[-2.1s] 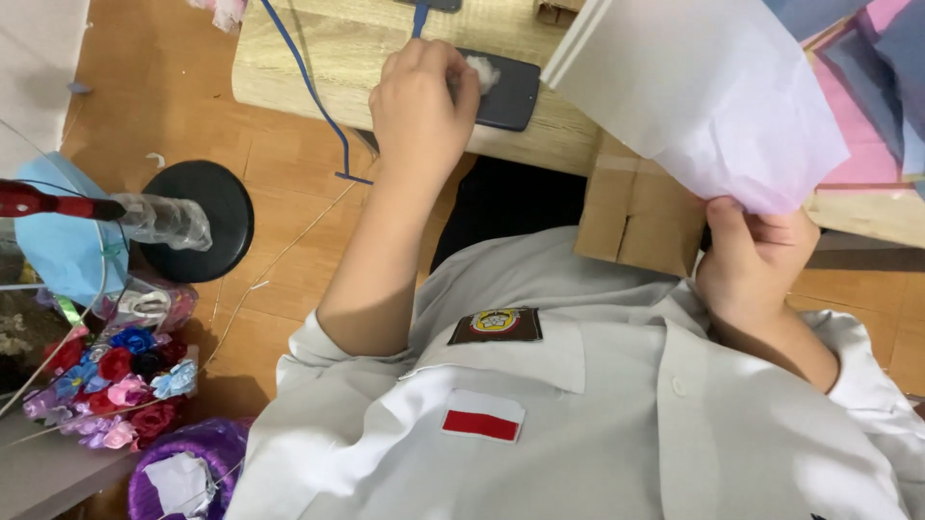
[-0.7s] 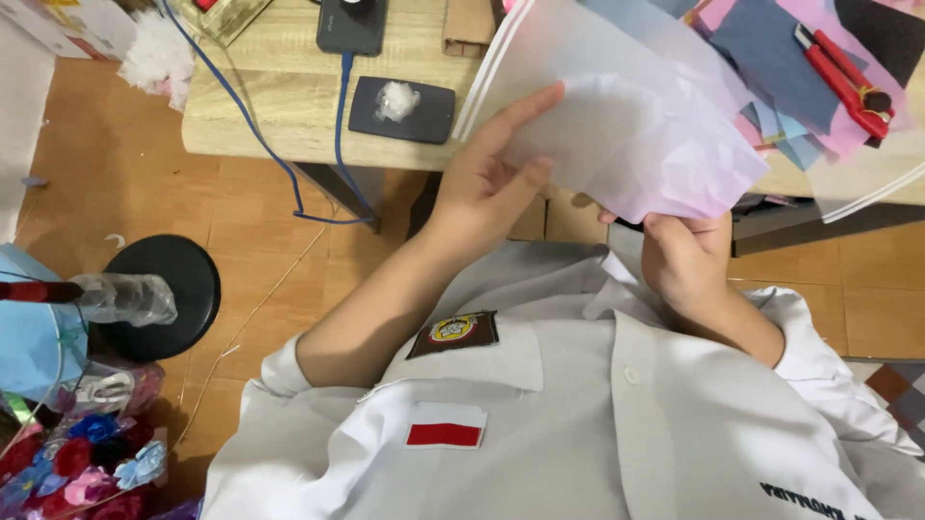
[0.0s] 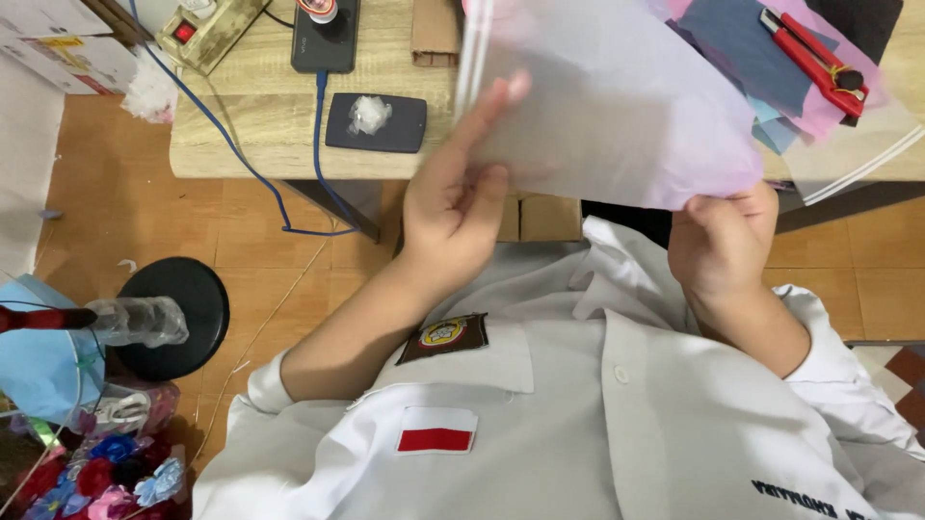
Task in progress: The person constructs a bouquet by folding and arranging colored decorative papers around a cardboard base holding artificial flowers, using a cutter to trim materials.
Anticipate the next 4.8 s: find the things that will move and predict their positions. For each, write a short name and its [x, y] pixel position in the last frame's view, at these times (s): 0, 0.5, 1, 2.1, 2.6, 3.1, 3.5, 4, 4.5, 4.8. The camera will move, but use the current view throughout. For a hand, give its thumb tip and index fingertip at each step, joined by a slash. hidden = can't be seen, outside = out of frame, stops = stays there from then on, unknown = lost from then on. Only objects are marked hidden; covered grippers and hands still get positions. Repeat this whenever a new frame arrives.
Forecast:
translucent white-striped wrapping sheet: [607, 101] [579, 149] [540, 147] [592, 125] [628, 131] [646, 116] [665, 114] [606, 85] [626, 19] outside
left hand: [499, 163]/[499, 90] [460, 122]/[453, 71] [452, 135]/[446, 91] [472, 169]/[485, 80] [519, 212]/[519, 102] [515, 207]/[533, 86] [523, 209]/[543, 84] [524, 157]/[506, 16] [562, 77]/outside [577, 32]/outside
right hand: [692, 199]/[695, 190] [663, 225]/[670, 233] [627, 238]/[638, 254] [688, 170]/[724, 89] [712, 164]/[781, 84] [730, 159]/[828, 68] [743, 162]/[845, 69] [822, 151]/[880, 83] [872, 111]/[896, 76] [843, 60]/[923, 8]

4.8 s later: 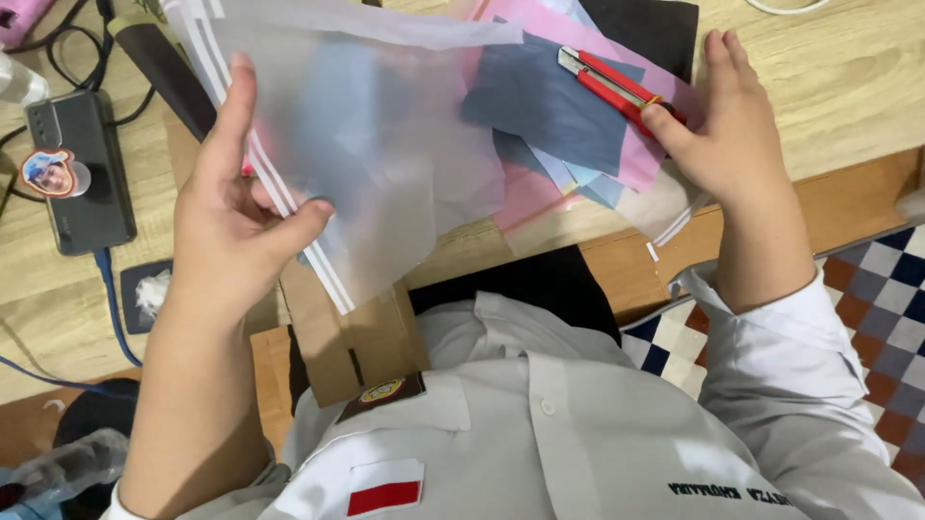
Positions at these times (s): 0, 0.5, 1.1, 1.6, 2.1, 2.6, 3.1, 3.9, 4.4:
translucent white-striped wrapping sheet: [369, 144] [359, 132] [362, 146] [381, 149] [372, 153] [306, 133] [348, 152] [346, 162] [449, 157]
stack of colored wrapping papers: [585, 108] [577, 109] [566, 106] [573, 106] [576, 99] [643, 85] [573, 116] [573, 111] [744, 80]
red utility cutter: [619, 90] [607, 85] [600, 81] [604, 97] [617, 81] [723, 61] [614, 93] [618, 99] [845, 64]
left hand: [325, 203]/[241, 72] [324, 201]/[249, 82] [320, 207]/[252, 92] [338, 212]/[289, 118] [332, 211]/[274, 118] [261, 179]/[189, 81] [304, 208]/[251, 112] [304, 214]/[239, 104] [390, 190]/[346, 60]
right hand: [650, 109]/[716, 33] [618, 122]/[709, 8] [615, 119]/[642, 60] [610, 128]/[637, 47] [626, 115]/[637, 39] [705, 96]/[748, 26] [622, 130]/[647, 77] [619, 125]/[651, 69] [812, 84]/[857, 48]

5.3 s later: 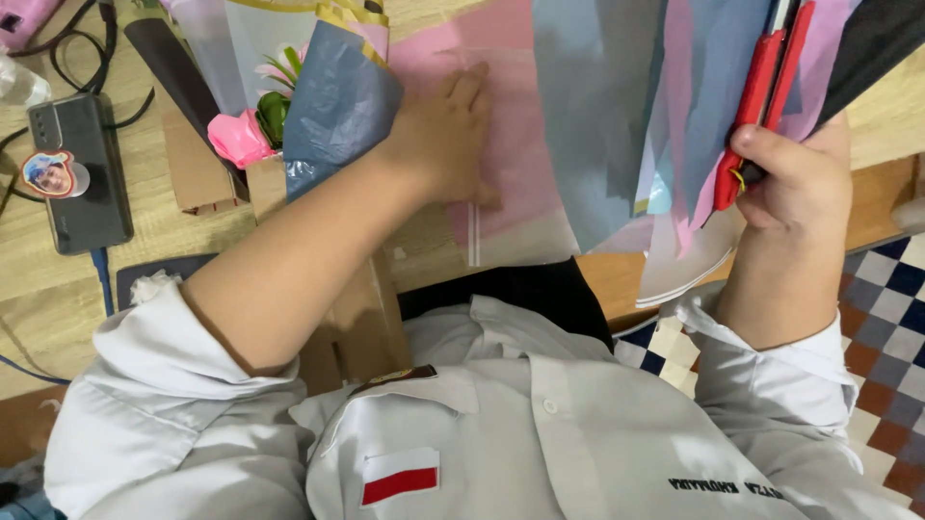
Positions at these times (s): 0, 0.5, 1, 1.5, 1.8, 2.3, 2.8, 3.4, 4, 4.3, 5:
translucent white-striped wrapping sheet: [513, 166] [560, 144] [561, 146] [550, 121] [543, 110] [495, 154] hidden hidden hidden hidden hidden
stack of colored wrapping papers: [687, 123] [788, 107] [800, 108] [807, 112] [787, 126] [568, 100] [568, 110] [559, 117] [560, 102] stops
red utility cutter: [763, 94] [864, 109] [869, 116] [879, 126] [775, 117] [626, 105] [599, 98] [590, 93] [607, 95] stops
flower bouquet on cardboard base: [289, 137] [289, 137] [289, 137] [289, 137] [289, 137] [289, 137] [289, 137] [289, 137] [272, 162] [293, 160] [293, 116]
blue-gray wrapping sheet: [335, 108] [335, 108] [335, 108] [335, 108] [335, 108] [335, 108] [335, 108] [335, 108] [340, 125] [352, 122] [360, 107]
left hand: [498, 206]/[487, 84] [508, 161]/[489, 81] [552, 160]/[490, 85] [523, 155]/[517, 102] [543, 208]/[544, 113] [516, 221]/[492, 146] [496, 133]/[500, 107] [501, 209]/[526, 153] [288, 239]/[268, 193] [308, 240]/[254, 179] [280, 143]/[266, 137]
right hand: [739, 133]/[765, 64] [843, 124]/[867, 81] [847, 138]/[875, 99] [849, 151]/[881, 112] [794, 102]/[754, 90] [620, 122]/[660, 67] [600, 134]/outside [587, 151]/[569, 118] [560, 122]/[559, 73] [347, 193]/[328, 164] [312, 119]/[290, 115]

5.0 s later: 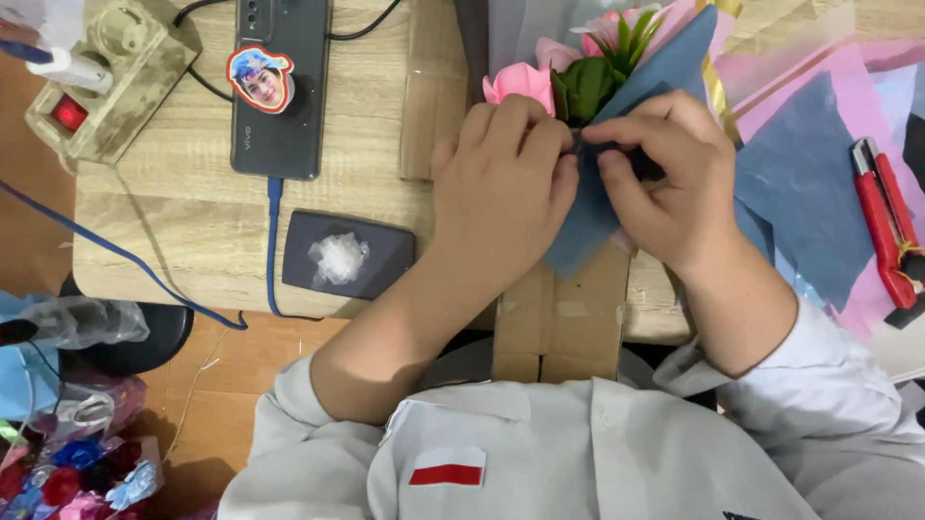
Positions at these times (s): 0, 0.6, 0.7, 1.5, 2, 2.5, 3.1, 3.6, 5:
flower bouquet on cardboard base: [575, 123] [579, 122] [579, 124] [581, 119] [581, 119] [580, 117] [586, 120] [584, 121] [580, 104]
blue-gray wrapping sheet: [636, 130] [638, 128] [638, 131] [643, 125] [640, 125] [661, 119] [660, 144] [663, 140] [706, 131]
left hand: [565, 158]/[557, 149] [586, 161]/[562, 143] [589, 159]/[562, 139] [592, 171]/[577, 129] [595, 178]/[580, 121] [603, 164]/[583, 142] [615, 185]/[606, 192] [604, 174]/[598, 161] [612, 184]/[636, 178]
right hand: [614, 143]/[593, 131] [604, 143]/[593, 138] [603, 150]/[599, 128] [640, 132]/[616, 140] [657, 124]/[628, 129] [657, 126]/[655, 116] [650, 145]/[641, 128] [608, 205]/[627, 154] [750, 127]/[802, 92]

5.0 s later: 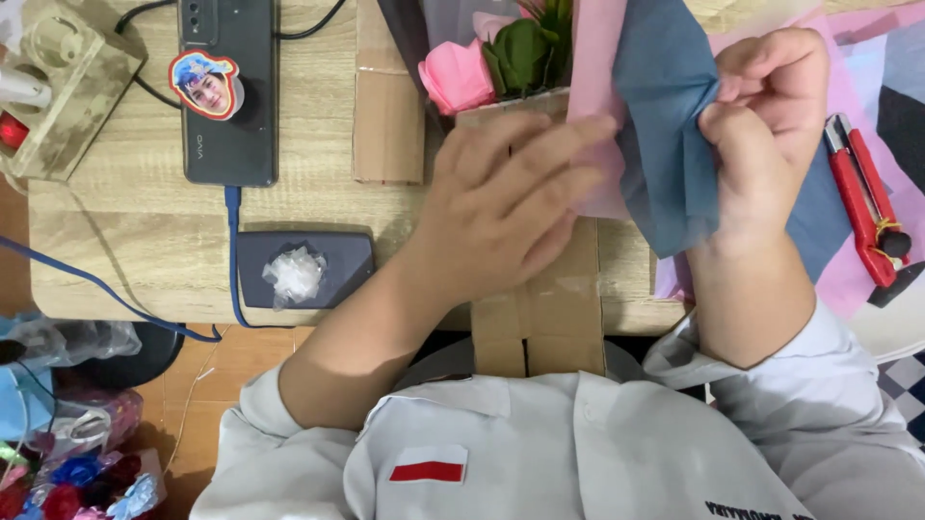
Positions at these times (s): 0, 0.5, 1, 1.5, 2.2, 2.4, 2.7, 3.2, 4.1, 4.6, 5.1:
flower bouquet on cardboard base: [528, 104] [514, 109] [517, 108] [519, 103] [528, 122] [518, 126] [476, 149] stops
blue-gray wrapping sheet: [668, 123] [694, 103] [737, 102] [754, 135] [712, 175] [637, 202] [591, 216] [569, 230] [642, 255] [625, 262] [576, 264]
strip of clear tape: hidden hidden hidden [688, 160] hidden hidden hidden hidden [610, 315] [608, 288] [726, 265]
left hand: [564, 186]/[587, 178] [583, 196]/[601, 141] [582, 195]/[593, 144] [582, 203]/[584, 157] [620, 269]/[621, 230] [614, 324]/[610, 302] [610, 345]/[595, 326] [595, 350]/[586, 346] [581, 354]/[562, 369] [529, 332]/[517, 344] [489, 320]/[471, 331]
right hand: [709, 118]/[756, 81] [734, 98]/[781, 60] [775, 127]/[843, 87] [829, 170]/[901, 141] [749, 247]/[776, 251] [686, 273]/[698, 282] [638, 285]/[649, 300] [606, 308]/[613, 316] [637, 304]/[638, 320] [665, 276]/[679, 288] [799, 249]/[823, 267]

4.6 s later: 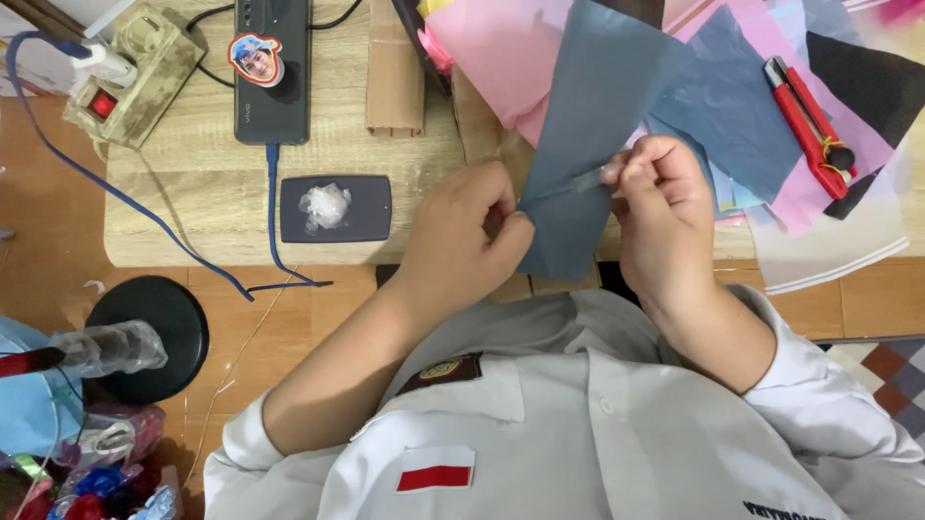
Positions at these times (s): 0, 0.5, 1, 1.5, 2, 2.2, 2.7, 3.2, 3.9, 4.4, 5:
blue-gray wrapping sheet: [585, 137] [549, 150] [533, 134] [534, 117] [522, 112] [519, 119] [520, 101] [506, 104] [495, 103] [502, 119] [513, 159]
strip of clear tape: [581, 182] [676, 155] [628, 210] [567, 289] [518, 241] [484, 253] [290, 197] [309, 208] [325, 202] hidden hidden
left hand: [516, 212]/[506, 221] [483, 210]/[468, 214] [475, 193]/[462, 205] [503, 190]/[478, 138] [488, 254]/[496, 258] [435, 243]/[445, 258] [262, 206]/[282, 209] [296, 223]/[304, 206] [328, 218]/[318, 217] [339, 214]/[300, 212] [487, 226]/[452, 149]
right hand: [627, 167]/[636, 168] [730, 130]/[749, 140] [691, 216]/[601, 172] [581, 293]/[551, 168] [534, 232]/[540, 153] [520, 251]/[526, 161] [535, 198]/[534, 151] [517, 198]/[510, 161] [510, 203]/[505, 171] [523, 193]/[515, 179] [591, 244]/[590, 177]

